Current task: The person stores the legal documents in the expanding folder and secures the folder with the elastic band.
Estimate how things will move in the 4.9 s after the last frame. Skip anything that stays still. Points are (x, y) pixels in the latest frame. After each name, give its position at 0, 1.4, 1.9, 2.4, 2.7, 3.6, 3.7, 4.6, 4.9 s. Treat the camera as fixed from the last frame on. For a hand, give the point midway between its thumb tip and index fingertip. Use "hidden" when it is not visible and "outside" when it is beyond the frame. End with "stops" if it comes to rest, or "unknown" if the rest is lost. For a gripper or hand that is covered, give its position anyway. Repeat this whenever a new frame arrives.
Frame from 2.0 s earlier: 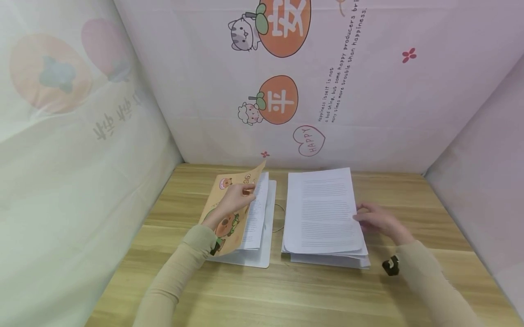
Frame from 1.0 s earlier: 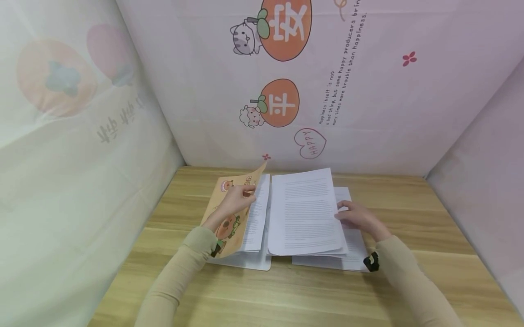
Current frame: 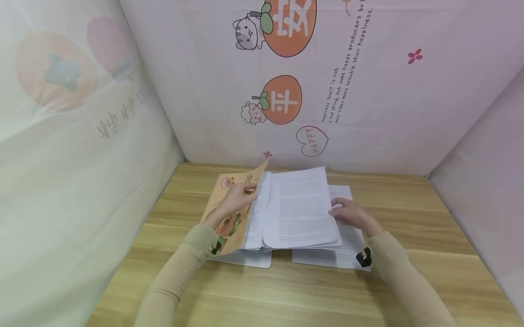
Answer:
stack of printed white documents: (299, 209) (295, 207) (289, 206) (288, 209) (288, 210) (287, 209) (285, 210) (278, 211) (278, 212)
right hand: (334, 211) (329, 209) (322, 207) (321, 212) (322, 214) (322, 212) (321, 212) (306, 208) (305, 207)

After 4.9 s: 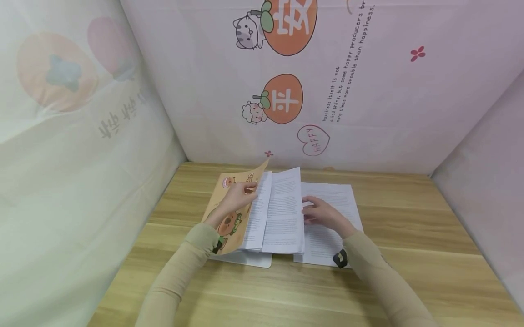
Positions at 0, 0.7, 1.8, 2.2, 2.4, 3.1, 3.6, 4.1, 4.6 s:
stack of printed white documents: (279, 212) (276, 211) (273, 213) (271, 214) (271, 215) (268, 215) stops
right hand: (306, 206) (295, 207) (287, 207) (283, 208) (283, 210) (275, 212) (274, 213) (289, 212) (317, 209)

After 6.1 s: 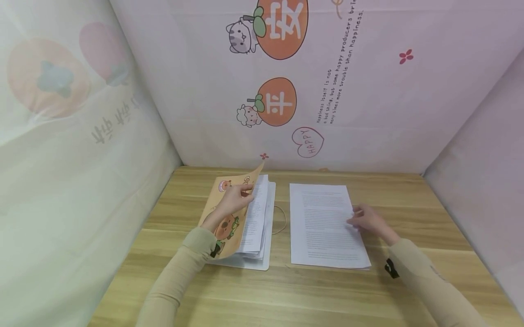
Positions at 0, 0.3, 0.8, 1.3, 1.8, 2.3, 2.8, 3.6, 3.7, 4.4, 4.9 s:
stack of printed white documents: (324, 223) (324, 223) (324, 223) (325, 223) (324, 223) (324, 222) (323, 223) (327, 222) (327, 222) (329, 219) (324, 208)
right hand: (357, 217) (361, 219) (356, 229) (355, 225) (356, 226) (356, 225) (353, 222) (354, 221) (354, 221) (364, 212) (359, 208)

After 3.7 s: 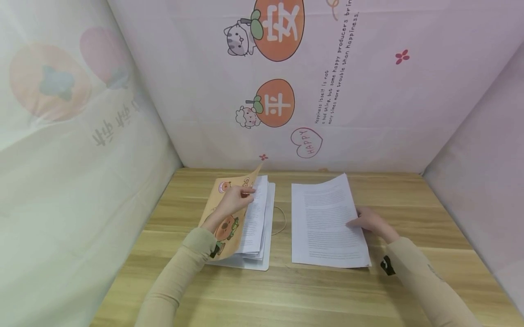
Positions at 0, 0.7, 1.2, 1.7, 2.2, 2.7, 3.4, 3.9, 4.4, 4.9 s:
stack of printed white documents: (326, 222) (328, 219) (322, 208) (310, 209) (300, 212) (295, 213) (295, 214) (292, 215) (287, 215) (283, 215)
left hand: (258, 195) (256, 189) (252, 185) (249, 183) stops
right hand: (353, 220) (362, 212) (358, 207) (344, 210) (335, 213) (330, 213) (329, 215) (326, 216) (318, 215) (314, 214)

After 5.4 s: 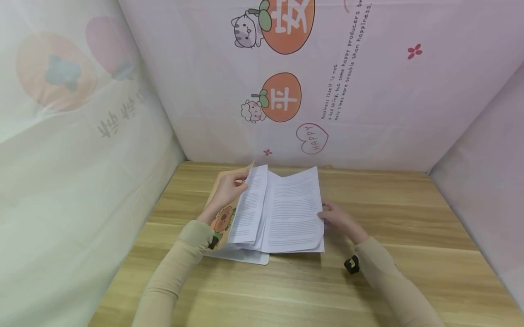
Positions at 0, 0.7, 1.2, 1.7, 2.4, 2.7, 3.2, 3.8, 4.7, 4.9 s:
right hand: (322, 209) (332, 208) (334, 208) (331, 206) (320, 206) (318, 209) (316, 209) (316, 210) (312, 210) (311, 210)

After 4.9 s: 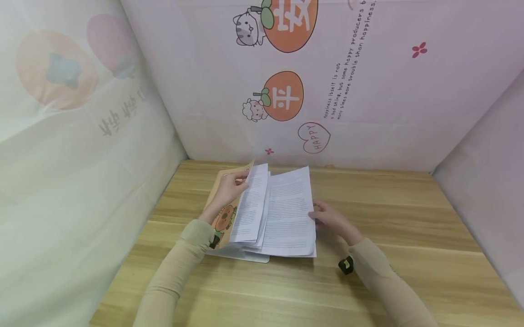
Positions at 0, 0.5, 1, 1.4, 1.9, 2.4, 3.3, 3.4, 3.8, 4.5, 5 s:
stack of printed white documents: (286, 213) (285, 212) (283, 210) (279, 207) (277, 207) (277, 210) (274, 206) (273, 207) (272, 208) (269, 210) (267, 211)
right hand: (312, 210) (312, 210) (310, 210) (304, 207) (298, 207) (295, 208) (291, 207) (289, 207) (283, 207) (278, 206) (274, 207)

